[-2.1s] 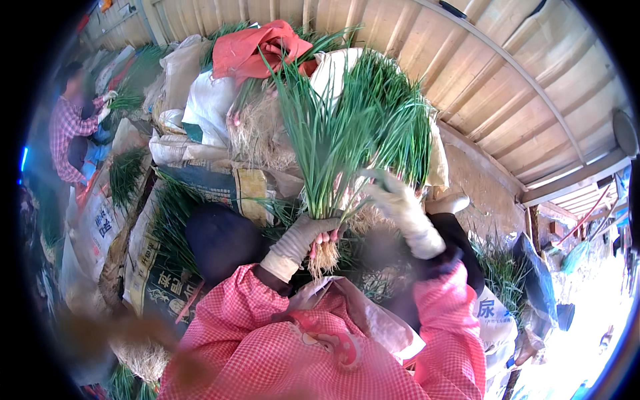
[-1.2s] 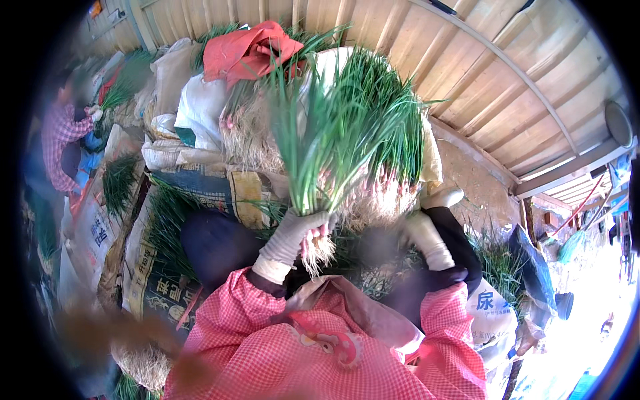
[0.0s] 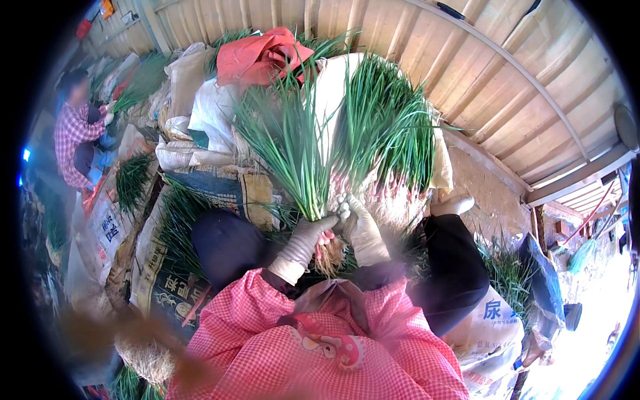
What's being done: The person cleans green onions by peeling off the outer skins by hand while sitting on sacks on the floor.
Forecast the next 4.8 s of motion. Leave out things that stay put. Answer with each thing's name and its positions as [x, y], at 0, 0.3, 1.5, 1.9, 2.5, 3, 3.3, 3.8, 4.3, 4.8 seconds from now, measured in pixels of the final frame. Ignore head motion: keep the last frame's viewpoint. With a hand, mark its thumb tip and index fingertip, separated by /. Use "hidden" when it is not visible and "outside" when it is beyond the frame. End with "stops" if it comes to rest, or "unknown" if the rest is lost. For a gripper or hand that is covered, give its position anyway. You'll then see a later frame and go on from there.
thick bunch of green onions: [305, 182] [312, 184] [311, 182] [314, 188] [318, 190] [289, 171] [307, 178] [318, 187] [311, 190] [320, 189]
left hand: [335, 216]/[331, 233] [339, 220]/[339, 232] [338, 212]/[339, 216] [340, 222]/[335, 232] [333, 228]/[334, 236] [321, 203]/[320, 210] [331, 210]/[333, 218] [331, 227]/[330, 235] [332, 227]/[331, 234] [340, 225]/[341, 233]
right hand: [351, 196]/[346, 196] [365, 198]/[364, 201] [351, 215]/[351, 208] [355, 207]/[368, 200] [370, 216]/[374, 215] [345, 178]/[352, 181] [339, 197]/[340, 198] [371, 198]/[369, 197] [340, 205]/[346, 194] [388, 206]/[387, 204]

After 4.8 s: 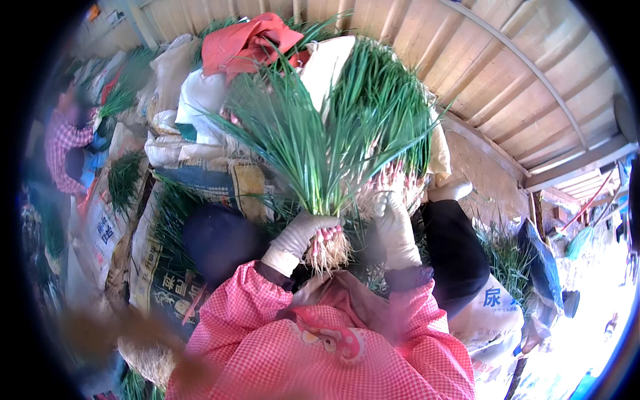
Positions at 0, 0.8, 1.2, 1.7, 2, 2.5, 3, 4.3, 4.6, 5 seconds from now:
thick bunch of green onions: [316, 180] [186, 232] [200, 245] [213, 232] [198, 239] hidden hidden hidden hidden hidden
bunch of green onions: hidden hidden hidden hidden hidden [363, 190] [382, 194] [292, 151] [287, 167] [298, 162]
left hand: [338, 218]/[339, 226] [210, 262]/[211, 262] [222, 267]/[212, 268] [241, 261]/[227, 266] [205, 271]/[203, 270] [353, 216]/[353, 213] [361, 207]/[360, 206] [309, 182]/[314, 188] [307, 191]/[315, 188] [321, 185]/[329, 186]
right hand: [388, 197]/[386, 195] [377, 240]/[372, 234] [376, 244]/[368, 237] [360, 252]/[361, 240] [386, 183]/[391, 181] [360, 196]/[359, 199] [379, 193]/[370, 195] [364, 193]/[360, 185] [371, 260]/[370, 257] [320, 246]/[318, 245]

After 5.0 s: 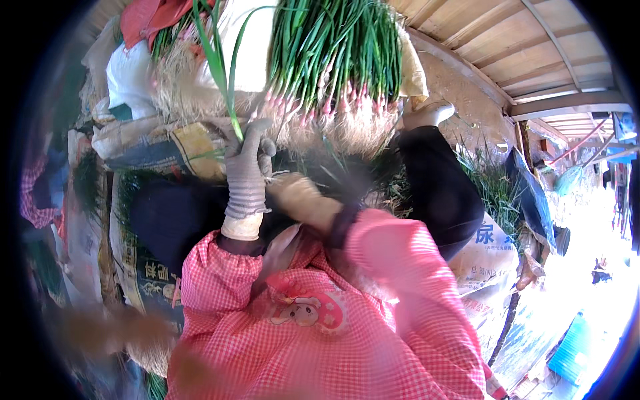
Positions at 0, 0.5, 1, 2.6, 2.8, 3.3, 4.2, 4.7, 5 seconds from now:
bunch of green onions: [230, 105] [227, 100] [259, 82] [279, 101] [282, 105] hidden hidden [269, 80] [262, 83]
left hand: [263, 126]/[273, 125] [257, 123]/[265, 122] [292, 135]/[300, 139] [282, 135]/[295, 135] [285, 133]/[299, 134] [309, 132]/[317, 128] [265, 137]/[270, 123] [285, 120]/[283, 140] [271, 125]/[282, 124]
right hand: [284, 193]/[281, 193] [344, 210]/[340, 198] [326, 74]/[342, 73] [420, 288]/[407, 297] [446, 279]/[443, 273] [359, 237]/[351, 220] [395, 239]/[394, 227] [403, 128]/[396, 123] [335, 68]/[345, 72]

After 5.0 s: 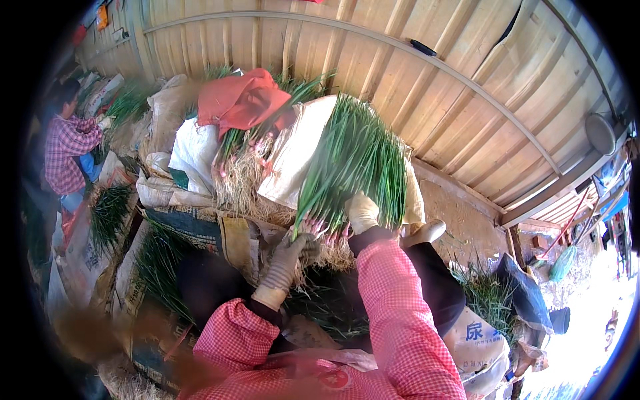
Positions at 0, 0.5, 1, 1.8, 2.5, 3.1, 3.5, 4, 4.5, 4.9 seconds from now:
bunch of green onions: [303, 205] [302, 208] [311, 229] [311, 224] [307, 226] [307, 232] [301, 231] [310, 228] [311, 224] [313, 232]
left hand: [306, 238]/[312, 238] [313, 236]/[318, 234] [319, 253]/[324, 262] [320, 247]/[321, 249] [315, 252]/[319, 256] [315, 253]/[320, 261] [313, 255]/[315, 262] [315, 250]/[324, 256] [320, 252]/[326, 251] [322, 259]/[327, 264]
right hand: [353, 199]/[360, 203] [327, 236]/[329, 232] [326, 242]/[323, 247] [321, 258]/[324, 256] [327, 239]/[329, 238] [339, 235]/[334, 238] [320, 240]/[327, 229] [358, 248]/[352, 251] [356, 231]/[362, 227] [326, 269]/[328, 266]

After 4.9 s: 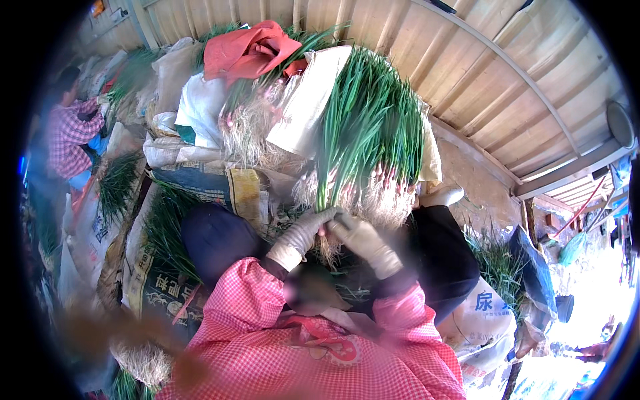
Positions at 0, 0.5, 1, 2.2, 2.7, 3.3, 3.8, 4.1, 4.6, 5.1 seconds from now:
bunch of green onions: [324, 182] [319, 172] [318, 177] [326, 173] [324, 170] [328, 180] [333, 190] [337, 190] [325, 182] [329, 188]
left hand: [332, 211]/[338, 216] [332, 203]/[333, 207] [330, 206]/[327, 217] [339, 211]/[341, 213] [333, 213]/[339, 212] [337, 216]/[328, 226] [341, 231]/[342, 236] [343, 233]/[344, 232] [335, 218]/[340, 222] [340, 222]/[334, 234]
right hand: [337, 222]/[339, 219] [357, 194]/[369, 180] [343, 210]/[344, 210] [388, 172]/[399, 174] [390, 163]/[394, 163] [340, 209]/[347, 204] [348, 204]/[355, 201] [365, 201]/[357, 207] [363, 223]/[370, 212] [342, 214]/[350, 205]

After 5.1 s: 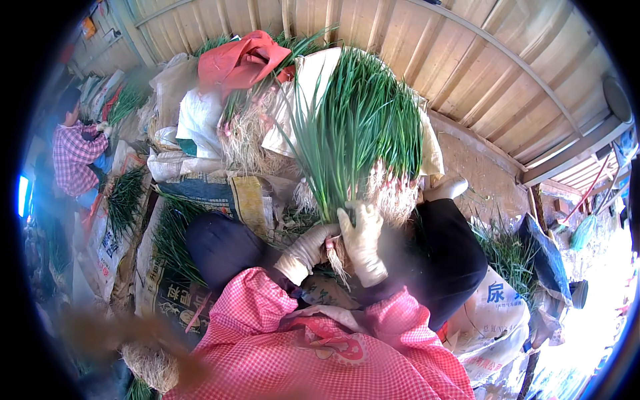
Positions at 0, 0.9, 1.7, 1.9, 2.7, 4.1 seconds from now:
bunch of green onions: [330, 188] [341, 191] [347, 192] [351, 193] [336, 188] [344, 185]
left hand: [343, 221]/[337, 233] [348, 229]/[351, 231] [352, 227]/[352, 232] [354, 229]/[355, 234] [337, 223]/[349, 222] [343, 245]/[349, 238]
right hand: [344, 213]/[352, 204] [403, 195]/[402, 198] [371, 215]/[365, 222] [389, 223]/[378, 232] [378, 195]/[372, 194] [408, 114]/[409, 109]

